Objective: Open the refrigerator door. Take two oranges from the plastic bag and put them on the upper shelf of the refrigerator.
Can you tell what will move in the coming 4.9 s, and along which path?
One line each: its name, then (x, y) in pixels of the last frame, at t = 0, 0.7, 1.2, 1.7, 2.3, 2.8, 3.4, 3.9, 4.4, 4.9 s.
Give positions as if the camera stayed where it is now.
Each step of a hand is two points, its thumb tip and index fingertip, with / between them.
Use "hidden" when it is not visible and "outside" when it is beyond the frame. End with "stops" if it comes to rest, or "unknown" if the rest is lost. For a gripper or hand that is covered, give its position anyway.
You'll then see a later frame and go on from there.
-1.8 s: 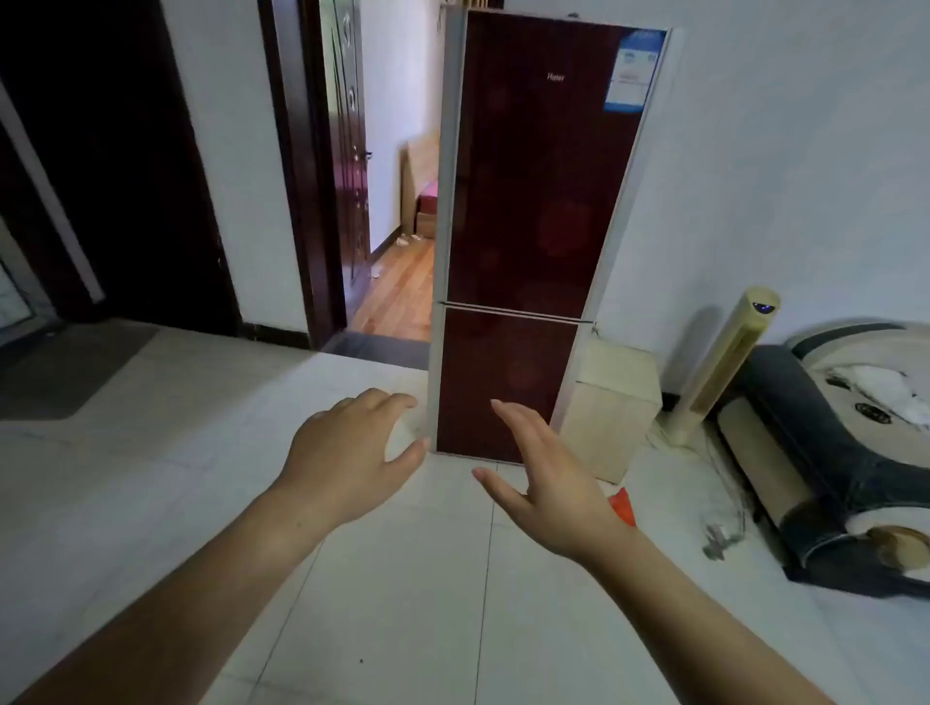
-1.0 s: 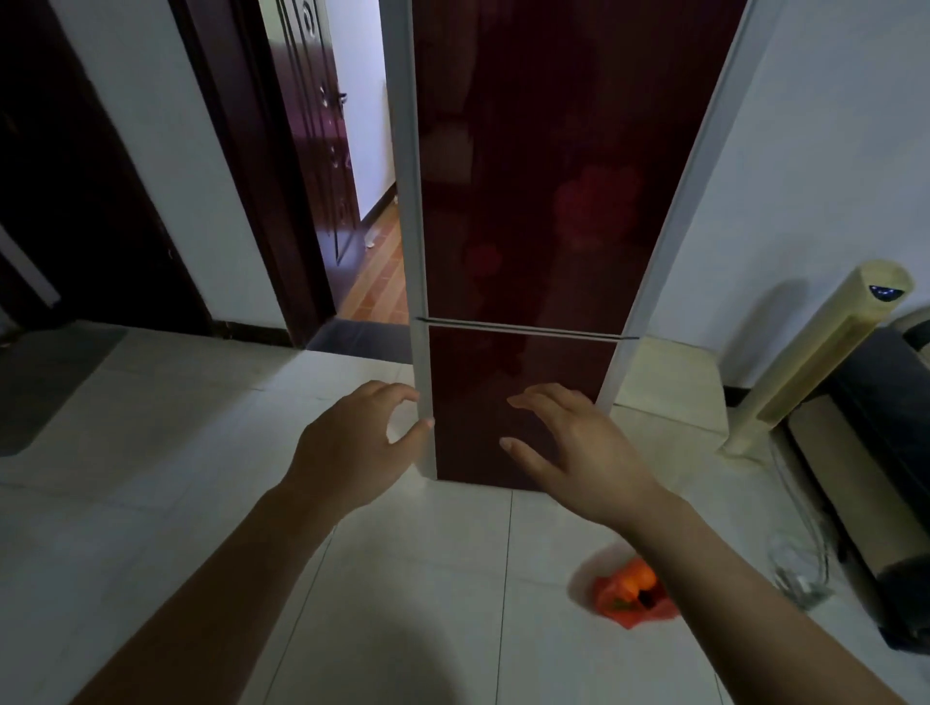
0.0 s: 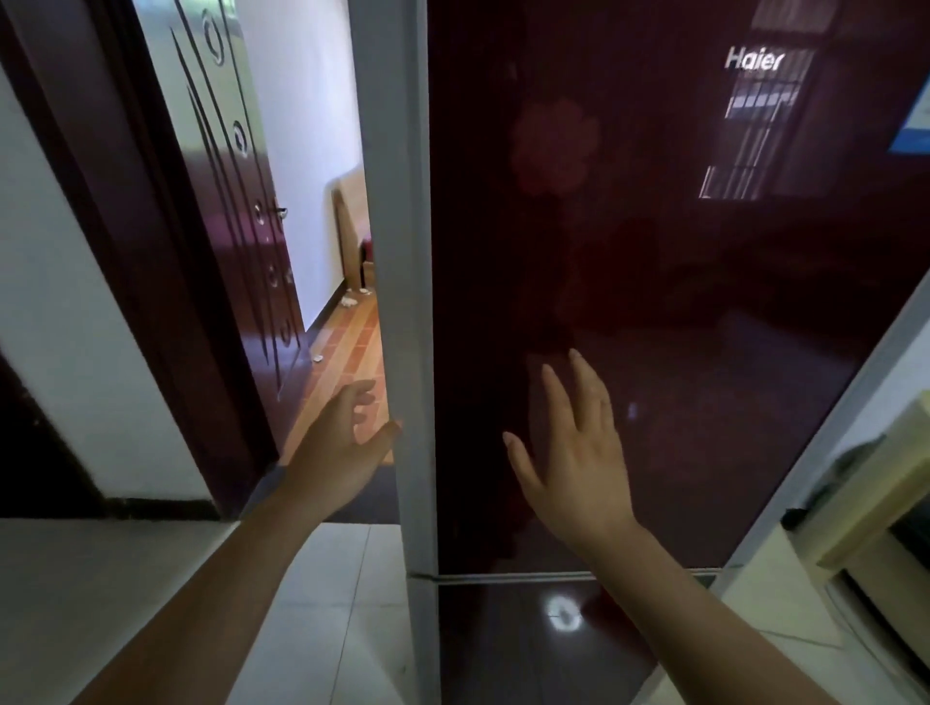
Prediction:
maroon upper refrigerator door: (639, 276) (623, 281) (632, 282) (763, 345) hidden hidden hidden hidden hidden hidden
left hand: (401, 416)/(381, 381) (423, 385)/(410, 369) (421, 447)/(409, 416) (537, 681)/(470, 638) unknown
right hand: (511, 430)/(551, 368) (508, 425)/(545, 361) (552, 460)/(574, 387) (692, 631)/(727, 510) unknown

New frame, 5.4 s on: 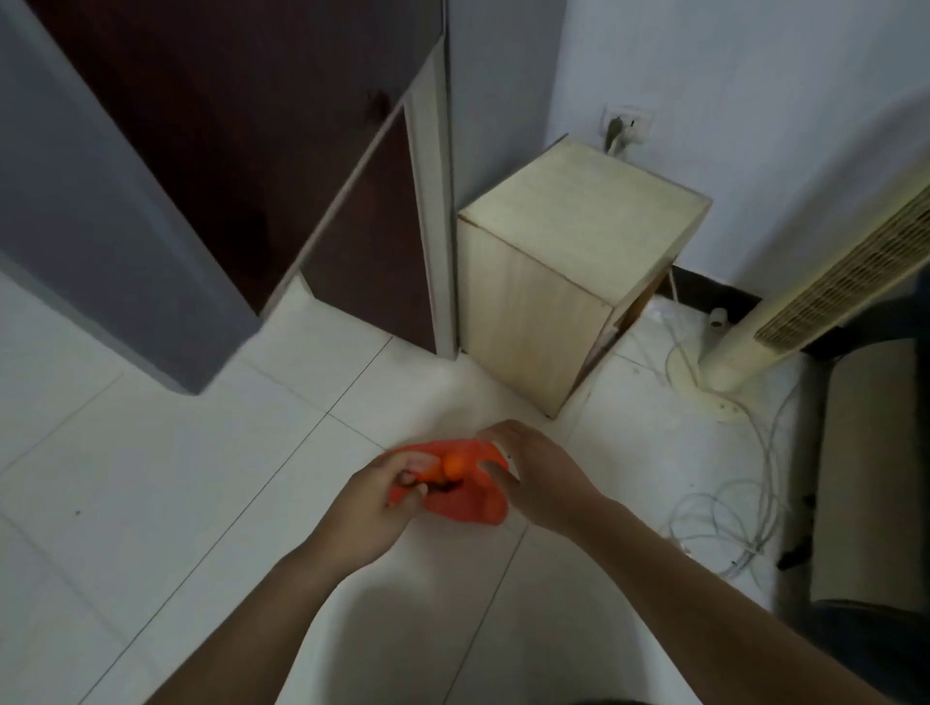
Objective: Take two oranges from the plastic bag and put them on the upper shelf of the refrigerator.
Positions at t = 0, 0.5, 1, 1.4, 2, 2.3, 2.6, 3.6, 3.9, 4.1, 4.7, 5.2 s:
red plastic bag: (453, 484) (453, 484) (439, 493) (441, 505) (452, 556) stops
orange: (427, 468) (427, 468) (427, 468) (427, 468) (427, 468) (427, 468) (450, 525) (443, 518) (441, 516) (444, 516) (438, 520) (442, 503)
left hand: (423, 488)/(442, 471) (421, 479)/(420, 465) (410, 494)/(417, 485) (419, 510)/(421, 507) (431, 529)/(436, 506) (418, 514)/(423, 497) (457, 515)/(460, 501) (450, 540)/(444, 494) (451, 540)/(443, 495) (453, 524)/(453, 495) (442, 543)/(440, 500) (452, 529)/(438, 483)
right hand: (480, 457)/(475, 428) (445, 457)/(444, 437) (460, 504)/(450, 465) (470, 509)/(471, 506) (469, 512)/(464, 493) (482, 502)/(478, 472) (481, 490)/(473, 469) (487, 498)/(488, 465) (477, 509)/(477, 467) (481, 512)/(480, 469) (487, 519)/(482, 471) (481, 521)/(472, 476)

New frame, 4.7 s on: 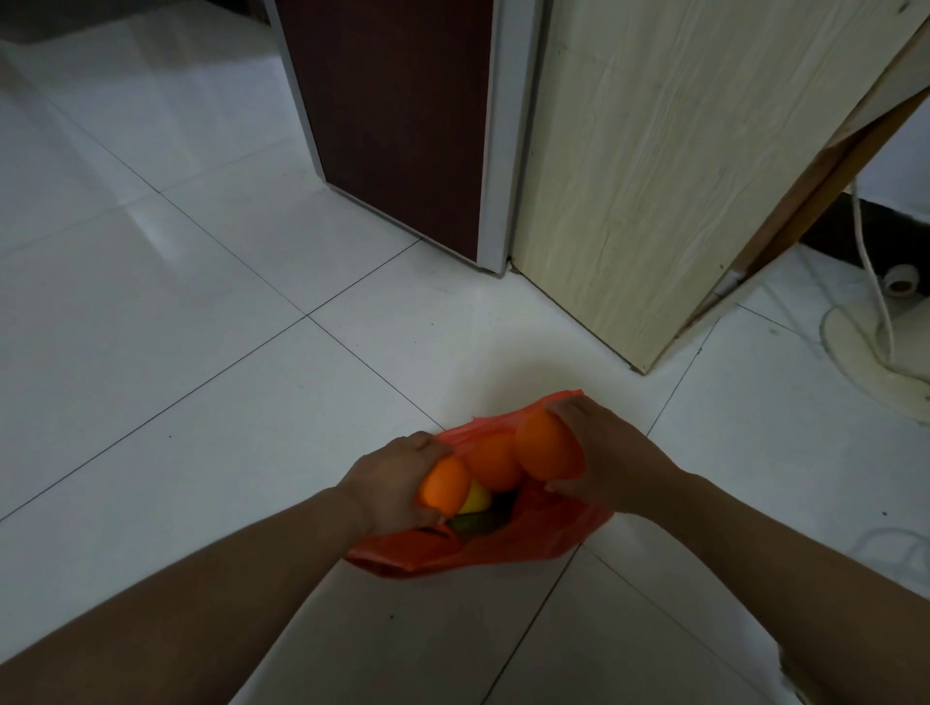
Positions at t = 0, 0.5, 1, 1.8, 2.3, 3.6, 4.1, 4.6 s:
orange: (443, 486) (457, 452) (444, 436) (468, 384) hidden hidden hidden hidden
orange: (548, 443) (539, 456) (537, 450) (644, 399) hidden hidden hidden hidden
left hand: (444, 521)/(453, 445) (470, 487)/(455, 406) (460, 476)/(441, 397) (491, 436)/(463, 332) unknown
right hand: (540, 488)/(539, 398) (529, 486)/(521, 402) (522, 485)/(527, 398) (607, 455)/(613, 338) unknown

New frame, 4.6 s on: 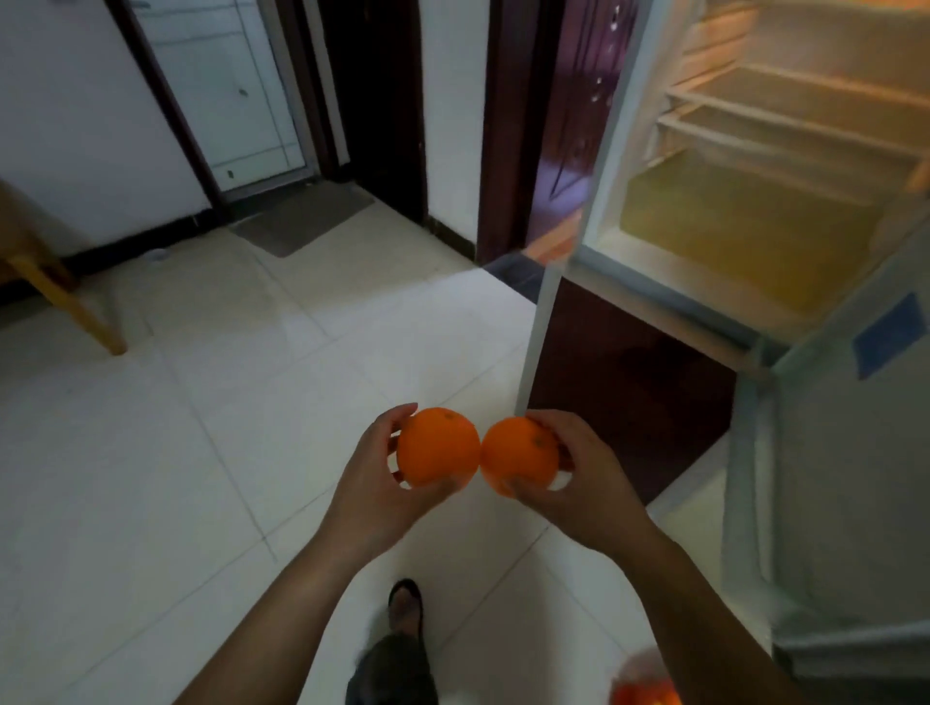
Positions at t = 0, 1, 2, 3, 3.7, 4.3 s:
orange: (437, 448) (725, 44) outside stops
orange: (519, 455) (793, 46) outside stops
left hand: (459, 478)/(416, 400) (731, 56)/outside outside outside outside (752, 134)/(765, 125)
right hand: (501, 482)/(524, 410) (774, 52)/(824, 7) outside outside outside (766, 138)/(787, 122)

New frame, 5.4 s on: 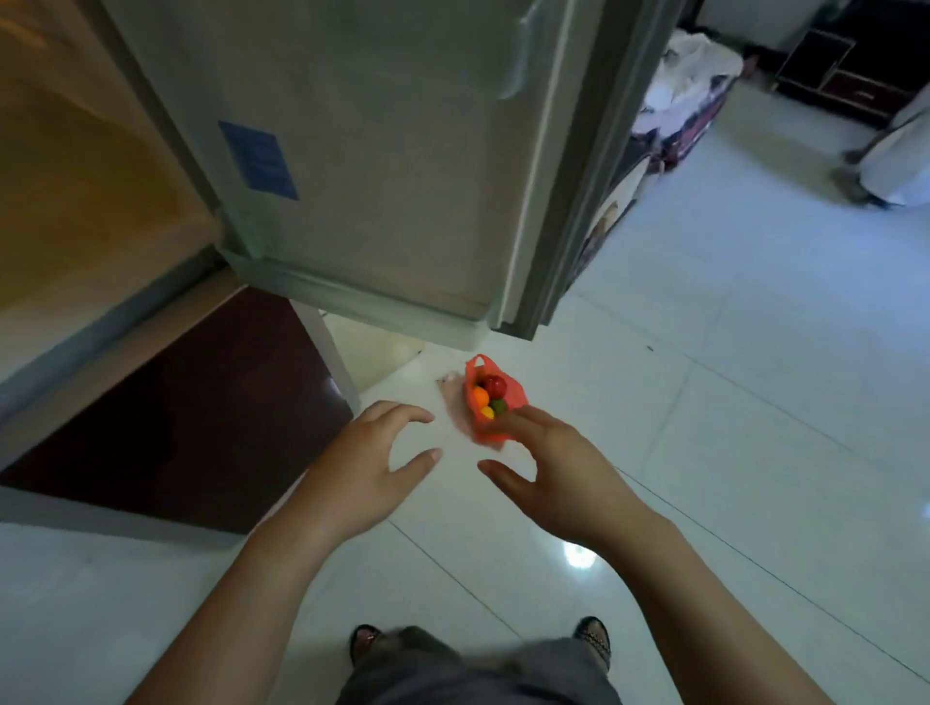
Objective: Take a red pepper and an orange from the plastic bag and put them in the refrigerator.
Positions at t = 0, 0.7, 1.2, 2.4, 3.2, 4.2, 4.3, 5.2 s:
left hand: (441, 446)/(440, 412) (756, 423)/(739, 403) (706, 303)/(688, 293) (535, 332)/(518, 337) (499, 397)/(475, 389) (483, 400)/(473, 394) (482, 397)/(474, 392) (494, 393)/(469, 386)
right hand: (477, 462)/(474, 425) (822, 422)/(799, 387) (762, 285)/(745, 267) (525, 315)/(514, 315) (495, 381)/(483, 377) (501, 385)/(484, 388) (498, 382)/(480, 381) (486, 369)/(475, 367)

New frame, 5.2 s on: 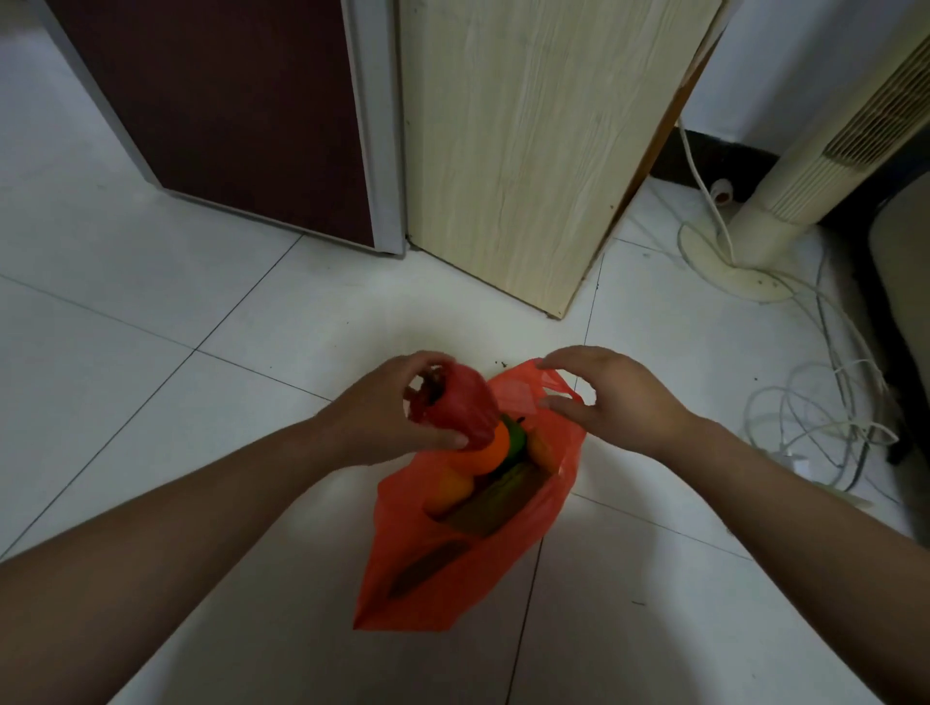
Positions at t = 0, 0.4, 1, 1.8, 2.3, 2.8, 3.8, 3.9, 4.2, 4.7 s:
orange: (484, 446) (484, 446) (484, 446) (479, 428) (501, 475) (513, 492) (541, 451) (545, 458) (606, 464) hidden
red bell pepper: (456, 406) (451, 451) (419, 444) (408, 449) (422, 448) (426, 460) (451, 450) (452, 446) (498, 410) hidden
left hand: (467, 438)/(459, 355) (442, 488)/(466, 407) (416, 478)/(433, 396) (407, 477)/(412, 398) (428, 489)/(420, 406) (431, 496)/(421, 415) (459, 494)/(449, 406) (460, 494)/(449, 402) (504, 462)/(493, 360) unknown
right hand: (545, 397)/(536, 362) (562, 474)/(548, 410) (490, 446)/(479, 395) (469, 450)/(471, 388) (497, 490)/(480, 441) (504, 523)/(492, 443) (532, 490)/(536, 410) (536, 501)/(538, 418) (599, 518)/(592, 411) unknown

